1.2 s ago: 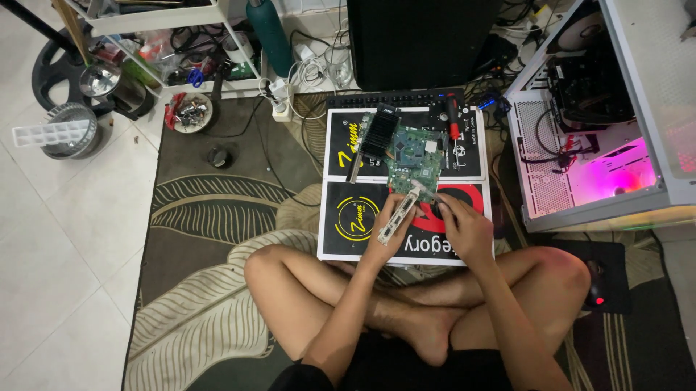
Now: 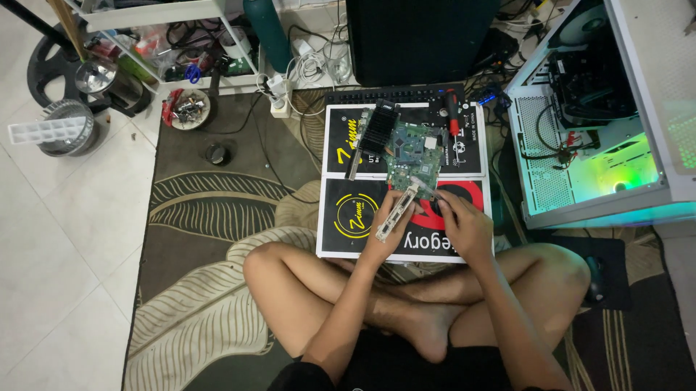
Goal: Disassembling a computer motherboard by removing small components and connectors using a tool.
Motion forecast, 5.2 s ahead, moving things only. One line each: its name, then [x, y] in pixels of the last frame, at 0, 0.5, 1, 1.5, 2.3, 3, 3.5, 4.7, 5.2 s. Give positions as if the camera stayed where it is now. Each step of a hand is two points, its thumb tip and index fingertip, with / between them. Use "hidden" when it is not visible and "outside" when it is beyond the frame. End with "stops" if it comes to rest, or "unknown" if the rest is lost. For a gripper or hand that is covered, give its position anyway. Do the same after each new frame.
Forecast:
black graphics card with metal bracket: [398, 215] [394, 211] [387, 215] [385, 203] [396, 205] [399, 217] [396, 224] [397, 216] [395, 217]
small toothbrush: [432, 192] [431, 192] [431, 191] [439, 190] [448, 185] [433, 194] [434, 195] [426, 230] [410, 225]
left hand: [413, 206]/[410, 201] [415, 210]/[385, 181] [380, 181]/[381, 193] [377, 167]/[358, 161] [399, 180]/[388, 167] [402, 187]/[398, 175] [401, 192]/[402, 187] [400, 183]/[396, 186] [396, 182]/[396, 187]
right hand: [441, 201]/[436, 193] [439, 203]/[434, 195] [440, 203]/[436, 194] [446, 200]/[442, 193] [454, 198]/[453, 192] [437, 205]/[440, 200] [439, 204]/[442, 200] [451, 240]/[436, 234] [419, 231]/[425, 232]

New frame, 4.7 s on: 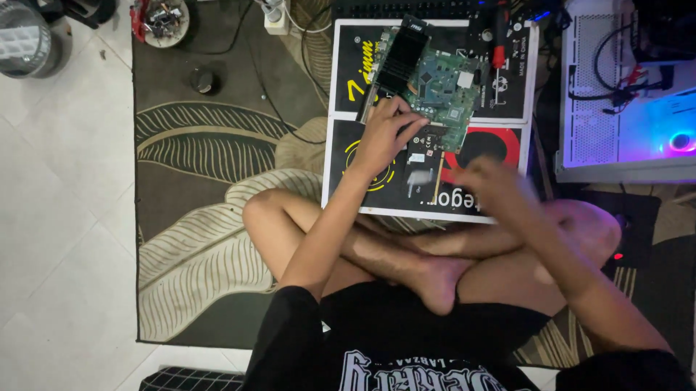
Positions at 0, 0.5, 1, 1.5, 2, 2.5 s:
small toothbrush: [448, 177] [431, 172] [441, 147] [457, 135] [450, 164] [432, 189]
right hand: [476, 189]/[460, 183] [441, 179]/[448, 181] [453, 156]/[453, 160] [470, 144]/[476, 148] [477, 171]/[463, 175] [448, 191]/[438, 195]

